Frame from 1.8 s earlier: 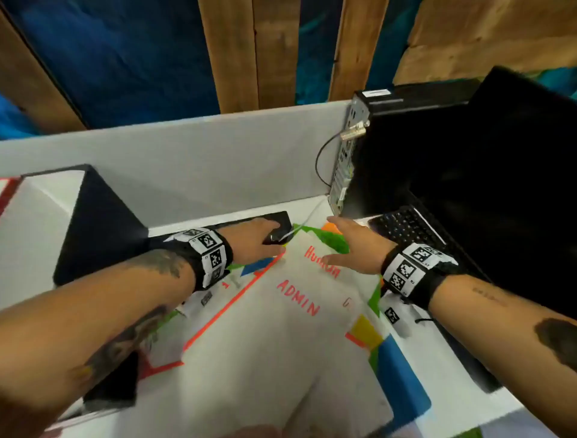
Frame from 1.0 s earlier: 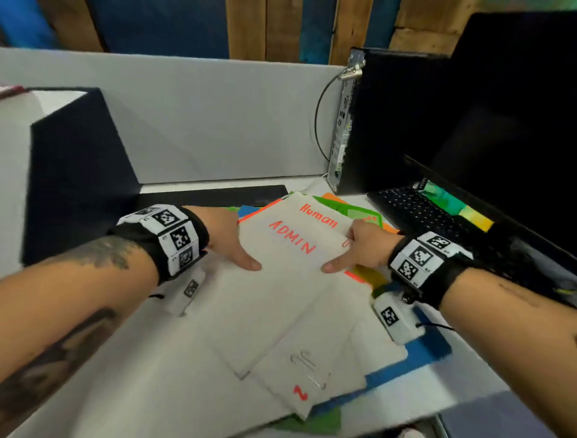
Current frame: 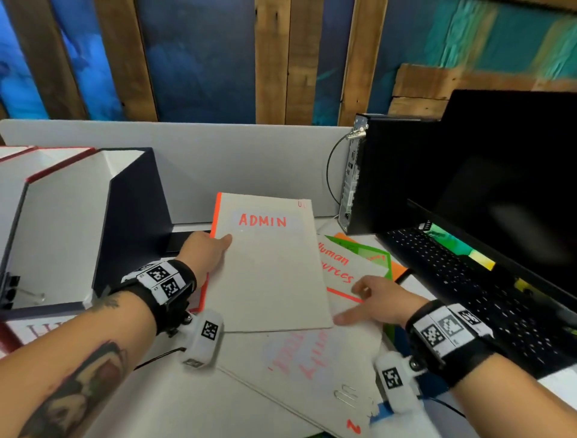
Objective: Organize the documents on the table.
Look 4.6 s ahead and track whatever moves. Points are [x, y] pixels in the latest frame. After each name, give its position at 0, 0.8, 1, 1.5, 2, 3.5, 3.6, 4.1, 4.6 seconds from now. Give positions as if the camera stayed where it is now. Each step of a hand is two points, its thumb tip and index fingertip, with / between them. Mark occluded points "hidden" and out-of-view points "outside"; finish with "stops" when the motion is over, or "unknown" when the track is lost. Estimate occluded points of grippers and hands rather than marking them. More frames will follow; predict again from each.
white ADMIN booklet with orange spine and red clip: [266, 262] [220, 291] [225, 296] [257, 295] [262, 332] [252, 325] [253, 330] [219, 258] [236, 278]
white ADMIN booklet with orange spine and yellow clip: [203, 402] [203, 402] [203, 402] [203, 402] [203, 402] [248, 437] outside [245, 344] [279, 318]
white Security Protocol booklet with orange spine: [302, 361] [320, 306] [323, 300] [301, 369] [350, 372] hidden hidden hidden hidden
left hand: [234, 234]/[225, 248] [163, 269]/[168, 283] [174, 273]/[183, 285] [219, 283]/[217, 277] [233, 309]/[222, 293] [223, 299]/[218, 294] [226, 306]/[215, 299] [177, 250]/[172, 265] [202, 277]/[202, 274]
right hand: [335, 321]/[352, 295] [359, 315]/[352, 296] [362, 300]/[359, 283] [341, 340]/[322, 320] [349, 326]/[328, 316] [337, 316]/[344, 302] [335, 319]/[344, 292] [325, 333]/[327, 317] [323, 318]/[320, 290]

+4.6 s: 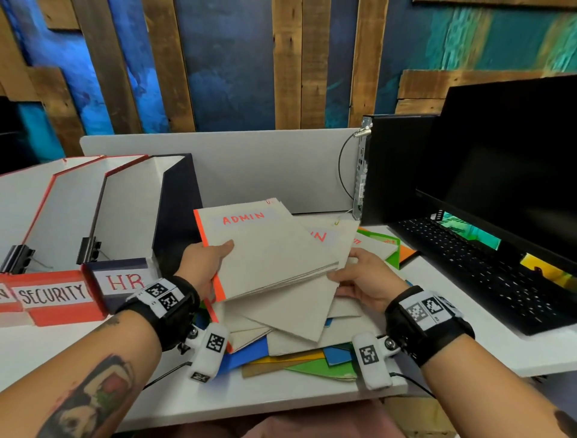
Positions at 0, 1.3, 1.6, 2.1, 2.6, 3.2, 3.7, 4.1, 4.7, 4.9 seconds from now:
white ADMIN booklet with orange spine and red clip: [260, 248] [222, 250] [304, 300] hidden hidden hidden hidden hidden hidden hidden
white ADMIN booklet with orange spine and yellow clip: [298, 294] [281, 236] [309, 235] [422, 253] [431, 260] [431, 246] [437, 241] [442, 238] [450, 244] [450, 244]
left hand: [232, 247]/[232, 246] [228, 218]/[224, 241] [271, 218]/[273, 217] [373, 287]/[360, 260] [394, 331]/[379, 280] [390, 328]/[376, 278] [388, 327]/[373, 277] [381, 316]/[367, 275] [361, 304]/[318, 287] [343, 293]/[319, 289]
right hand: [331, 277]/[328, 256] [326, 250]/[325, 240] [335, 256]/[341, 246] [450, 280]/[461, 275] [471, 282]/[474, 267] [451, 280]/[457, 264] [446, 280]/[449, 265] [435, 269]/[461, 259] [361, 296]/[385, 281] [362, 291]/[385, 283]

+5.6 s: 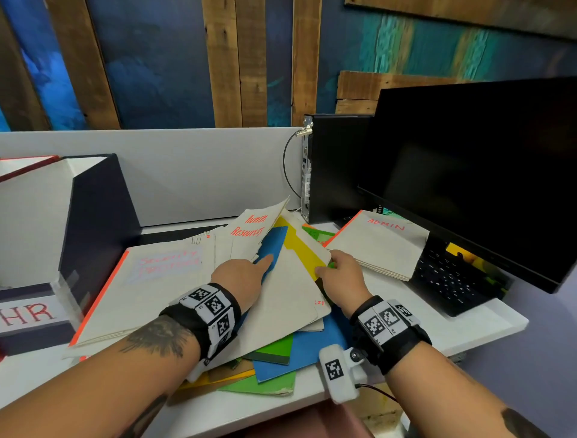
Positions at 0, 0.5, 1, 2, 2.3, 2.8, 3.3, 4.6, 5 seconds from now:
yellow ADMIN folder: [302, 248] [313, 251] [281, 273] [292, 254] [303, 238] [284, 214] [242, 250] [174, 188] [232, 234]
brown ADMIN folder: hidden hidden [319, 291] hidden hidden hidden hidden hidden [295, 244]
white ADMIN sheet: [311, 239] [327, 230] [315, 241] [315, 224] [330, 190] [342, 183] [302, 236] [306, 234] [289, 294]
left hand: [247, 273]/[270, 250] [307, 337]/[267, 289] [251, 263]/[248, 254] [289, 318]/[279, 260] [285, 324]/[281, 275] [246, 239]/[256, 255] [184, 254]/[200, 258] [116, 216]/[125, 219] [164, 238]/[173, 243]
right hand: [322, 270]/[319, 269] [329, 260]/[337, 253] [318, 273]/[333, 268] [298, 268]/[294, 271] [321, 240]/[317, 243] [318, 223]/[321, 221] [302, 248]/[305, 250] [337, 252]/[340, 230] [307, 267]/[305, 238]

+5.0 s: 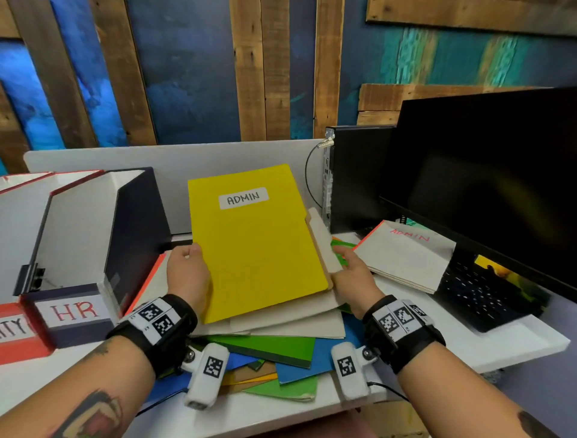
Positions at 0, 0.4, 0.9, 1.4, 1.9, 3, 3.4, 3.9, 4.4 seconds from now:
yellow ADMIN folder: [257, 242] [259, 259] [231, 262] [221, 264] [240, 327] [224, 195] [347, 255] [425, 267] [431, 268]
brown ADMIN folder: [317, 253] [322, 277] [318, 247] [349, 186] [272, 274] [293, 228] [289, 258] [373, 255] [385, 253]
white ADMIN sheet: [311, 303] [302, 326] [302, 326] [302, 326] [328, 258] [353, 148] hidden hidden hidden
left hand: [195, 244]/[202, 249] [197, 256]/[205, 259] [177, 272]/[170, 265] [199, 271]/[185, 261] [231, 272]/[225, 274] [255, 252]/[239, 225] [249, 265]/[250, 258] [301, 318]/[303, 290] [300, 319]/[301, 291]
right hand: [329, 276]/[327, 247] [316, 272]/[320, 266] [347, 255]/[354, 259] [359, 237]/[369, 218] [307, 286]/[315, 278] [336, 230]/[359, 222] [340, 269]/[335, 267] [408, 273]/[405, 276] [409, 282]/[402, 276]

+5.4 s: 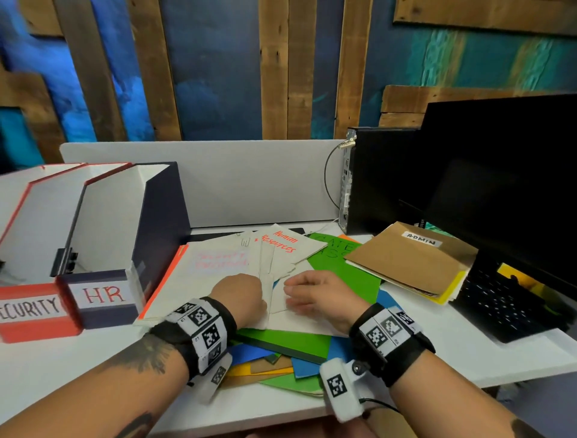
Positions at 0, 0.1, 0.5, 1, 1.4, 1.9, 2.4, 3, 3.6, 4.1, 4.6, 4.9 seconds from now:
white Security Protocol booklet with orange spine: [206, 275] [208, 275] [266, 271] [306, 266] [283, 279] [268, 284] [280, 271] [260, 285] [244, 342] [242, 351] stops
white HR Payroll sheet: hidden hidden [197, 279] [219, 271] [254, 242] [254, 242] [254, 242] [254, 242] [254, 242] [255, 240] [253, 244] [303, 195]
left hand: [258, 297]/[251, 296] [255, 294]/[253, 290] [313, 307]/[315, 293] [231, 299]/[201, 289] [244, 275]/[226, 284] [237, 275]/[232, 280] [252, 239]/[264, 255] [253, 285]/[226, 254] [284, 291]/[278, 274] [284, 282]/[270, 285] [279, 300]/[273, 287] [260, 232]/[262, 271]
right hand: [286, 290]/[286, 287] [282, 283]/[282, 287] [302, 298]/[299, 292] [346, 276]/[343, 271] [321, 287]/[325, 284] [303, 295]/[305, 289] [319, 287]/[327, 287] [293, 298]/[304, 300] [289, 288]/[295, 280] [287, 265]/[288, 263] [300, 248]/[304, 243] [329, 210]/[338, 199]

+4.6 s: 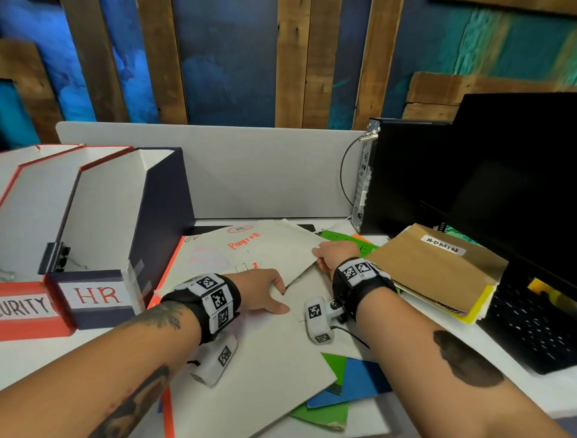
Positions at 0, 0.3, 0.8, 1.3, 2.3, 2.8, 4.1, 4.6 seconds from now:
white Human Resources sheet: [353, 291] [353, 291] [353, 291] [279, 238] [249, 230] [242, 296] [296, 257] [292, 255]
white HR Payroll sheet: [266, 253] [330, 202] [259, 270] [251, 292] [252, 310] [239, 338] [249, 256] [242, 265]
left hand: [288, 309]/[282, 292] [271, 233]/[270, 274] [241, 268]/[235, 266] [228, 290]/[211, 266] [211, 261]/[214, 272] [226, 287]/[232, 280] [248, 267]/[237, 266] [247, 236]/[228, 250]
right hand: [312, 250]/[318, 245] [350, 213]/[361, 201] [315, 278]/[324, 263] [303, 241]/[308, 250] [310, 191]/[310, 193] [300, 256]/[303, 257] [337, 261]/[337, 249] [338, 269]/[333, 250]

